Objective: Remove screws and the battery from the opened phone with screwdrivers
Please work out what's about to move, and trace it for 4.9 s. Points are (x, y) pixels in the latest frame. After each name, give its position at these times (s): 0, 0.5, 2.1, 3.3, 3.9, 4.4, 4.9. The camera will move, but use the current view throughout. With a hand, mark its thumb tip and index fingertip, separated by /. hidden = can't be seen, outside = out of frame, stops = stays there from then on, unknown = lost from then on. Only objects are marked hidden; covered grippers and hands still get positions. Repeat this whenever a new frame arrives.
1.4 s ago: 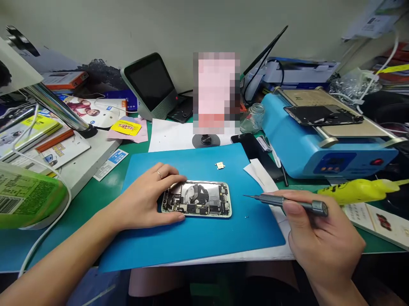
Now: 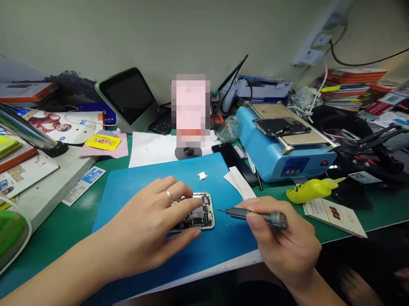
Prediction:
grey precision screwdriver: (254, 215) (250, 196) (236, 185) hidden (227, 202) stops
left hand: (193, 222)/(203, 206) (204, 215)/(209, 200) (204, 199)/(202, 204) (186, 233)/(191, 194) (184, 229)/(190, 195) stops
right hand: (246, 212)/(247, 212) (248, 183)/(244, 194) (239, 171)/(232, 181) unknown

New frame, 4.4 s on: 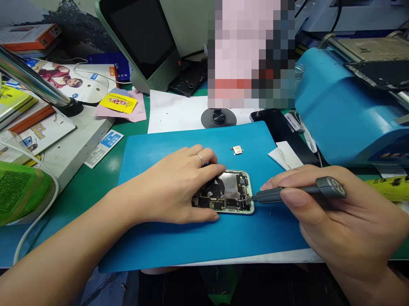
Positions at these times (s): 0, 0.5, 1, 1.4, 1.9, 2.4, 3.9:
grey precision screwdriver: (299, 193) (297, 192) (299, 190) (298, 183) (316, 182) (320, 181) (299, 186)
opened phone with exposed internals: (218, 192) (219, 192) (219, 192) (219, 192) (236, 194) (219, 185) (217, 186)
left hand: (216, 212)/(223, 174) (216, 212)/(222, 175) (216, 213)/(222, 174) (216, 212)/(223, 174) (244, 219)/(239, 191) (243, 238)/(250, 204) (236, 231)/(237, 208)
right hand: (274, 182)/(277, 187) (273, 183)/(277, 186) (276, 177)/(280, 182) (278, 172)/(281, 176) (299, 168)/(297, 174) (303, 170)/(303, 175) (277, 176)/(281, 177)

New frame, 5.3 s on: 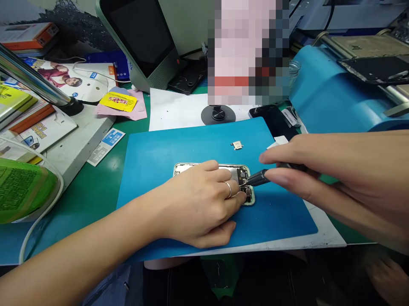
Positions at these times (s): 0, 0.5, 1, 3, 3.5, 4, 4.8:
grey precision screwdriver: (268, 175) (261, 183) hidden (269, 171) (273, 171) (273, 174) (270, 170)
left hand: (238, 219)/(236, 202) (237, 220)/(234, 204) (238, 220)/(237, 202) (268, 183)/(259, 183) (268, 179)/(267, 178) (271, 186)/(263, 177) (202, 128)/(208, 133)
right hand: (280, 175)/(268, 165) (271, 176)/(270, 172) (256, 178)/(285, 178) unknown

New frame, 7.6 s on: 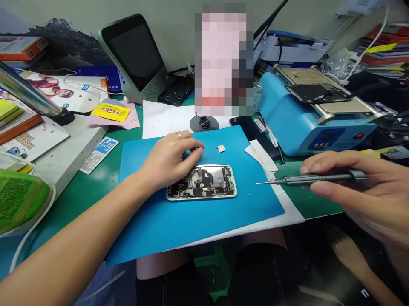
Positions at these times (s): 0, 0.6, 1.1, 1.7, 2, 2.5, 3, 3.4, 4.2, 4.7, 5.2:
grey precision screwdriver: (313, 178) (305, 183) (299, 182) (303, 184) (312, 176) (306, 179) (298, 182) stops
opened phone with exposed internals: (202, 183) (202, 183) (202, 183) (210, 181) stops
left hand: (201, 149)/(203, 152) (205, 155)/(205, 154) (219, 206)/(221, 167) (213, 193)/(221, 166) (214, 192)/(221, 165) (215, 193)/(221, 165) (215, 192)/(220, 161) (215, 193)/(216, 164) stops
right hand: (311, 179)/(316, 171) (306, 177)/(299, 178) (298, 179)/(293, 176) (308, 176)/(295, 179) (325, 166)/(304, 173) unknown

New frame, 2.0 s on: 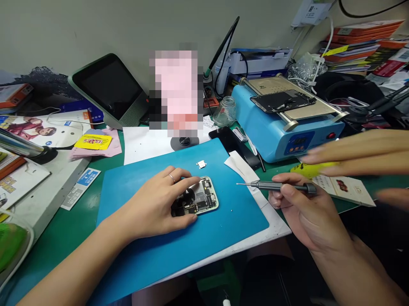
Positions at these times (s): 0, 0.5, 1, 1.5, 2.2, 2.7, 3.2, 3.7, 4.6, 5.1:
grey precision screwdriver: (279, 186) (268, 192) (255, 198) stops
left hand: (194, 211)/(200, 181) (194, 212)/(200, 181) (195, 211)/(199, 177) (195, 212)/(196, 180) (194, 212)/(195, 179) (194, 212)/(195, 179) (194, 213)/(196, 179) (194, 209)/(192, 182) stops

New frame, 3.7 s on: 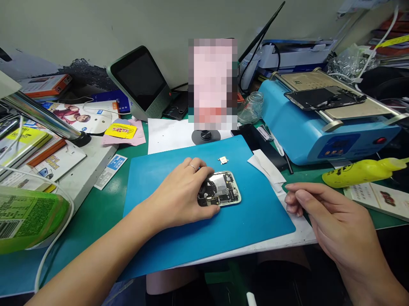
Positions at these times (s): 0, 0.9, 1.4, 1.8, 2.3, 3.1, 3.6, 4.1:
right hand: (294, 191)/(286, 188) (245, 216)/(241, 198) (249, 219)/(244, 207) (244, 220)/(238, 206) (245, 218)/(239, 207) outside/(292, 296) (280, 238)/(280, 223) (245, 179)/(229, 165)

